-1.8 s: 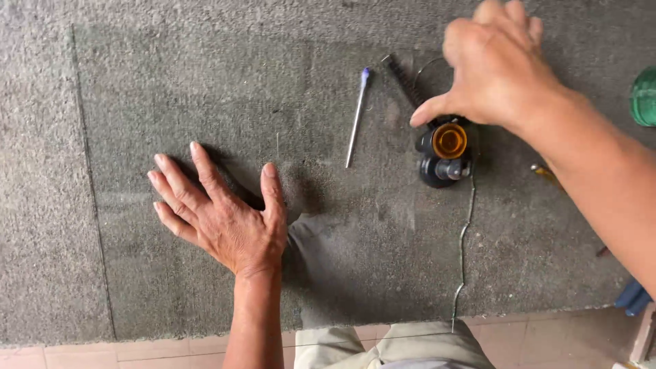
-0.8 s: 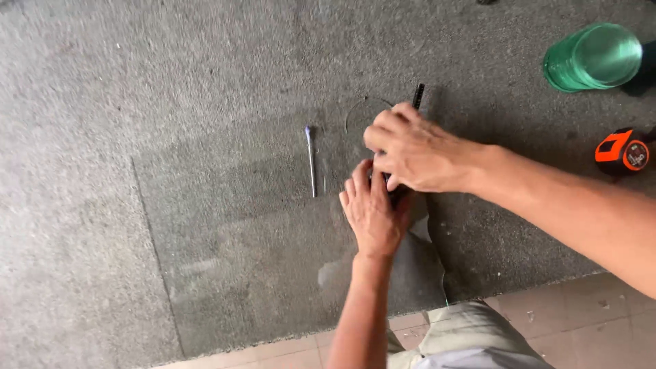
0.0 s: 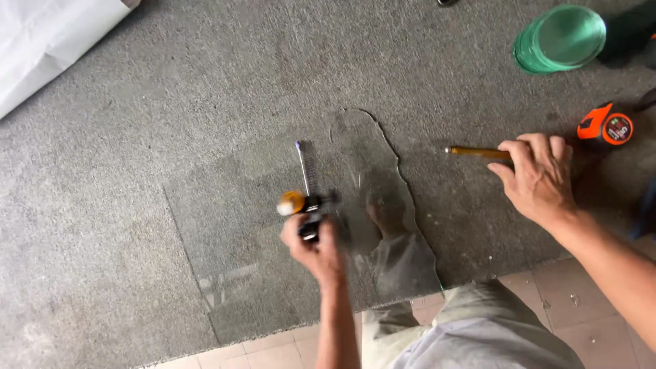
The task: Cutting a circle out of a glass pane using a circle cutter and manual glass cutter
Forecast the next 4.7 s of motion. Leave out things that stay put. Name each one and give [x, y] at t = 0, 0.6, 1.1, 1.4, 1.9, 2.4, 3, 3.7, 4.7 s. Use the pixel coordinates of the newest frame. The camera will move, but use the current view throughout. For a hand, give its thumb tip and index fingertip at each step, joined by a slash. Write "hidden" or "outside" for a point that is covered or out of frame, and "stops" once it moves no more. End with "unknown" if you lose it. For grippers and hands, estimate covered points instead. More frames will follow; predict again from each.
black circle cutter with amber knob: [308, 210] [268, 215] [271, 212] [268, 212] [416, 236] [409, 228] [417, 230] [428, 250] [394, 219]
yellow-handled glass cutter: [492, 154] [404, 181] [429, 166] [490, 142] stops
left hand: [323, 221]/[316, 219] [284, 222]/[268, 222] [290, 217]/[269, 221] [293, 220]/[268, 219] [404, 259]/[401, 240] [392, 245]/[376, 210] [405, 241]/[382, 211] [387, 234]/[381, 241] [380, 233]/[376, 216]
right hand: [494, 167]/[506, 151] [417, 191]/[417, 184] [441, 178]/[443, 169] [499, 153]/[501, 144] [442, 202]/[437, 209] [448, 207]/[449, 208] [459, 203]/[465, 200] [504, 233]/[498, 234] [388, 156]/[389, 157]

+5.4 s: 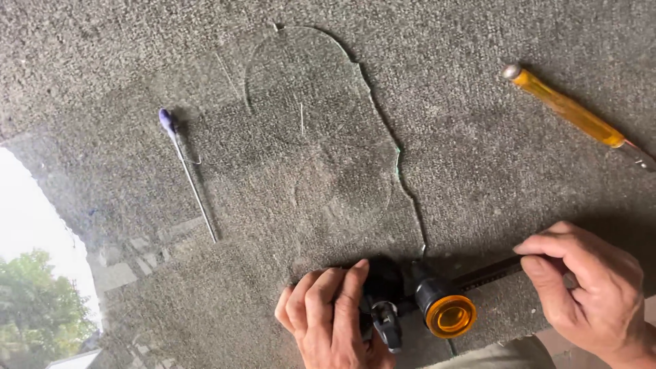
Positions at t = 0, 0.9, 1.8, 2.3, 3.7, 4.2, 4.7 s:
black circle cutter with amber knob: [436, 302] [400, 341] [406, 325] hidden [438, 308] stops
thin purple-tipped swab stick: [190, 175] [190, 175] [190, 175] [175, 158] [438, 225] [396, 219] [422, 178]
left hand: [381, 338]/[358, 264] [391, 321]/[364, 270] [399, 324]/[364, 282] [132, 316]/[30, 331] [159, 216]/[56, 253] [175, 211]/[67, 247] [172, 212]/[65, 249]
right hand: [529, 255]/[520, 252] outside/[405, 349] [362, 276]/[401, 284] [208, 186]/[226, 173] [513, 211]/[506, 227] [464, 191]/[430, 216] [473, 202]/[464, 215]

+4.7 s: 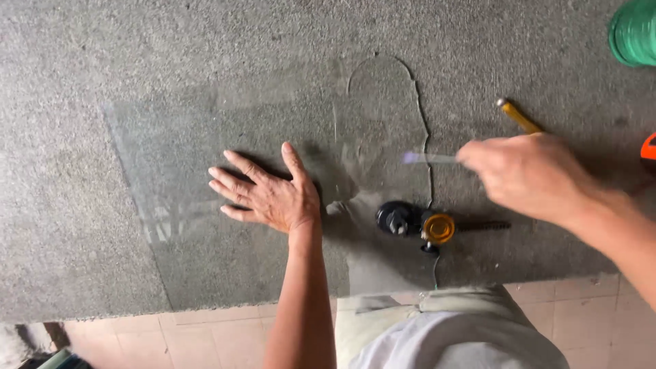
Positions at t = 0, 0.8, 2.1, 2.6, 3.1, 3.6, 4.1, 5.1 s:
black circle cutter with amber knob: [433, 225] [433, 225] [440, 229] [429, 213] [411, 198] [414, 198] [447, 219] [382, 238]
thin purple-tipped swab stick: [439, 158] [408, 261] [322, 206] stops
left hand: [289, 148]/[228, 155] [267, 199]/[210, 189] [270, 201]/[211, 190] [273, 201]/[211, 189] [267, 200]/[209, 192] stops
right hand: [466, 175]/[460, 185] [410, 286]/[405, 289] [473, 236]/[482, 222] [474, 187]/[491, 175] [400, 126]/[411, 123] [398, 125]/[414, 104] [492, 210]/[499, 210] [366, 275]/[379, 284]

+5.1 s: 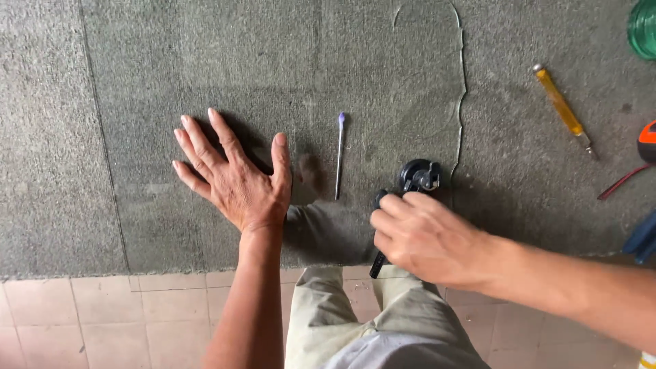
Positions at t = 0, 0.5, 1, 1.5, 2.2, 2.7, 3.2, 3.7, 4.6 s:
black circle cutter with amber knob: [408, 195] [417, 179] [437, 151] [454, 153] [457, 148] [435, 164] [261, 139] [272, 128] [447, 245]
yellow-handled glass cutter: [564, 110] [564, 110] [564, 110] [564, 110] [564, 110] [563, 113] [451, 191] [496, 170] [542, 142]
left hand: [280, 134]/[211, 112] [279, 135]/[207, 114] [279, 136]/[202, 115] [296, 142]/[218, 111] [430, 206]/[417, 163] [417, 198]/[415, 177] [271, 162]/[256, 155] [293, 155]/[261, 141] [420, 273]/[423, 254]
right hand: [387, 233]/[401, 244] [360, 203]/[377, 217] [425, 115]/[441, 117] [471, 142]/[479, 116] [426, 188]/[439, 176] [553, 133]/[585, 124] [475, 208]/[474, 196] [519, 193]/[524, 186] [482, 269]/[458, 251]

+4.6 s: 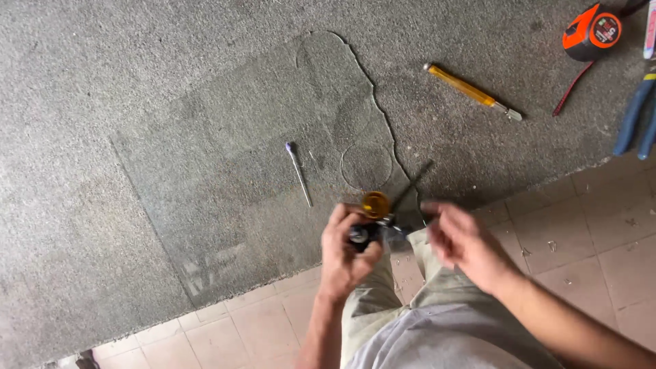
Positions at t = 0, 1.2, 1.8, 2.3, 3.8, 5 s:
black circle cutter with amber knob: [377, 213] [418, 218] [418, 214] [421, 214] [421, 215] [392, 211]
left hand: [374, 242]/[373, 227] [395, 228]/[380, 194] [381, 210]/[380, 198] [385, 214]/[382, 196] [393, 227]/[377, 196] [393, 233]/[382, 199]
right hand: [439, 223]/[425, 215] [472, 200]/[474, 203] [473, 203]/[471, 202] [472, 199]/[471, 195] [470, 201]/[472, 201] [373, 216]/[394, 215]

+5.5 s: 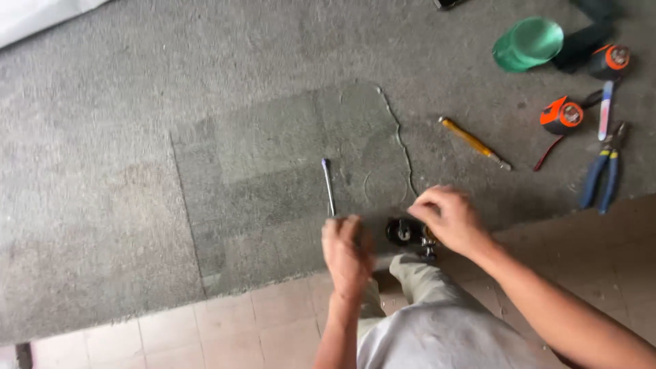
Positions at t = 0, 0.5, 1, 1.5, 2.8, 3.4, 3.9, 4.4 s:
thin purple-tipped swab stick: [329, 187] [336, 172] [597, 174] outside hidden hidden hidden hidden
left hand: [369, 235]/[362, 220] [327, 192]/[325, 194] [590, 208]/[587, 205] outside [640, 167]/[637, 101] [650, 160]/[648, 95] outside [508, 261]/[490, 257]
right hand: [408, 209]/[412, 209] [494, 249]/[491, 251] [601, 218]/[596, 213] outside [611, 155]/[604, 164] [634, 137]/[630, 157] [569, 190]/[559, 184] unknown

